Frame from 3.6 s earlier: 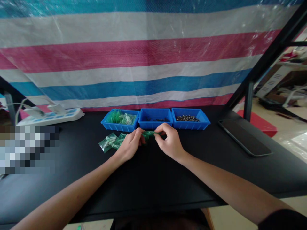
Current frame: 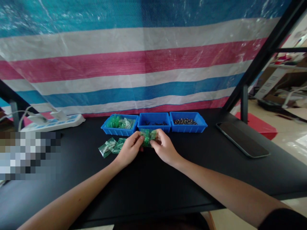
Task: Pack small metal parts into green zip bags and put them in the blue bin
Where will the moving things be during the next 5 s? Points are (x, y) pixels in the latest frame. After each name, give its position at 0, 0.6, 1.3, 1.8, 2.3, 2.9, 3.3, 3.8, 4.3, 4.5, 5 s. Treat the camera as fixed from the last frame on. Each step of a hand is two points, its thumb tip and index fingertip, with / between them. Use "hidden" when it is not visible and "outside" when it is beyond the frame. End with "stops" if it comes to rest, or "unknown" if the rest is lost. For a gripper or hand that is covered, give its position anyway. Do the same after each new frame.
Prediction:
green zip bag of parts: (148, 137) (149, 140) (147, 138) (148, 137) (119, 118) (118, 122) (118, 123) (114, 120) hidden hidden hidden
green zip bag of parts: hidden hidden hidden hidden (139, 144) (139, 144) (139, 144) (139, 144) (139, 146) (144, 144) (148, 141)
left hand: (145, 136)/(144, 141) (143, 140)/(143, 139) (145, 138)/(142, 142) (144, 140)/(143, 140) (115, 120)/(114, 118) (113, 120)/(115, 115) (118, 123)/(120, 122) (125, 127)/(127, 128) (130, 131)/(131, 129) (130, 131)/(130, 127) (143, 140)/(143, 135)
right hand: (150, 140)/(150, 137) (154, 140)/(152, 140) (152, 139)/(152, 139) (154, 140)/(154, 138) (149, 140)/(150, 138) (148, 141)/(148, 142) (145, 149)/(143, 148) (142, 154)/(140, 147) (144, 154)/(146, 151) (148, 149)/(145, 144) (154, 143)/(149, 134)

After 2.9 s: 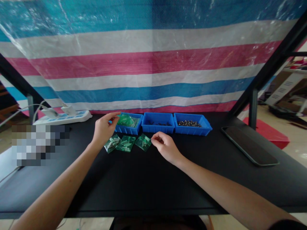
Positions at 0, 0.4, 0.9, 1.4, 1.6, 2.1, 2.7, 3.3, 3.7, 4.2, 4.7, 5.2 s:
green zip bag of parts: (143, 142) (143, 142) (143, 142) (143, 144) (147, 143) (152, 140) (148, 145) (151, 139) stops
left hand: (119, 118)/(121, 113) (123, 121)/(125, 120) (130, 125)/(131, 126) (134, 129)/(135, 127) (134, 129)/(135, 125) (147, 139)/(147, 134) (147, 137)/(147, 138) (150, 144)/(148, 145) (150, 145)/(149, 146) (149, 143)/(148, 141) stops
right hand: (152, 140)/(151, 141) (148, 148)/(146, 147) (145, 153)/(144, 145) (147, 153)/(149, 150) (151, 148)/(148, 143) (157, 142)/(153, 134) (150, 142)/(150, 143) (154, 139)/(154, 142) (156, 144)/(155, 144) (157, 143)/(154, 140) (155, 144)/(155, 144) (152, 144)/(154, 144)

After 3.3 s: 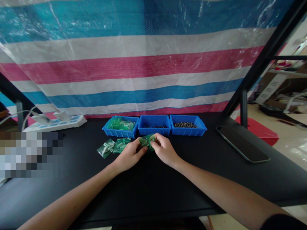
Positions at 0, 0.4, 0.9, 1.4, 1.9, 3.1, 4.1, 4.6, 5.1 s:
green zip bag of parts: (147, 142) (149, 142) (148, 141) (147, 141) (147, 141) (149, 151) (147, 141) (145, 142) (146, 147)
left hand: (147, 147)/(145, 148) (148, 148)/(146, 149) (146, 146)/(145, 144) (146, 146)/(146, 144) (146, 145)/(146, 146) (141, 153)/(146, 153) (144, 144)/(145, 142) (139, 138)/(139, 137) (148, 144)/(146, 143)
right hand: (151, 142)/(151, 145) (153, 146)/(152, 146) (154, 146)/(151, 142) (152, 146)/(152, 146) (149, 146)/(151, 147) (156, 152)/(152, 151) (150, 145)/(150, 143) (150, 142)/(148, 143) (150, 142)/(143, 145)

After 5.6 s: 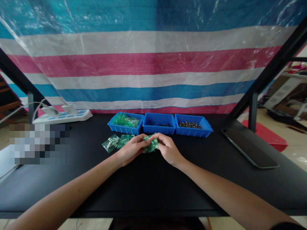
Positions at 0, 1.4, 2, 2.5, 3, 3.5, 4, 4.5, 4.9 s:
left hand: (154, 141)/(151, 141) (155, 140)/(151, 140) (151, 139)/(149, 136) (151, 143)/(150, 138) (149, 143)/(151, 139) (148, 140)/(149, 137) (147, 144)/(147, 143) stops
right hand: (156, 144)/(148, 141) (159, 149)/(147, 142) (161, 146)/(153, 126) (160, 147)/(150, 132) (161, 148)/(150, 134) (155, 150)/(148, 140) (151, 145)/(155, 149) (154, 140)/(152, 141) (152, 142)/(150, 143)

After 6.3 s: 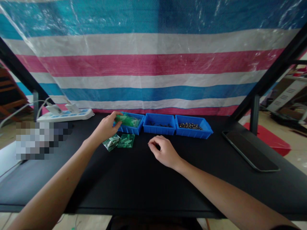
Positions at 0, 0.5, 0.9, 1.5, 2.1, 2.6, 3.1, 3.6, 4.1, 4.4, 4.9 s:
left hand: (121, 121)/(122, 115) (124, 123)/(126, 119) (122, 123)/(123, 119) (128, 126)/(123, 129) (129, 125)/(130, 124) (130, 126)/(133, 120) (136, 125)/(134, 122) (133, 122)/(134, 122) (135, 123)/(136, 121) (135, 124)/(136, 120) (134, 124)/(134, 119)

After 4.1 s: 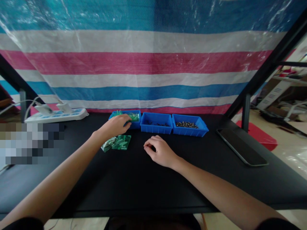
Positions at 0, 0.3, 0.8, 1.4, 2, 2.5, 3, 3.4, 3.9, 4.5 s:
green zip bag of parts: (108, 144) (108, 144) (108, 144) (108, 144) (116, 133) (147, 142) (148, 145) stops
left hand: (131, 122)/(133, 121) (131, 123)/(132, 119) (131, 124)/(130, 118) (119, 119)/(122, 116) (118, 136)/(116, 132) (146, 145)/(148, 140) (146, 145)/(149, 142) (146, 146)/(147, 144) (146, 147)/(146, 145) (146, 145)/(150, 140)
right hand: (145, 147)/(144, 149) (145, 147)/(144, 149) (145, 148)/(144, 149) (145, 149)/(143, 149) (144, 148)/(143, 147) (148, 140)/(148, 142) (149, 141)/(149, 142) (149, 141)/(149, 143) (149, 142)/(149, 143) (149, 138)/(150, 140)

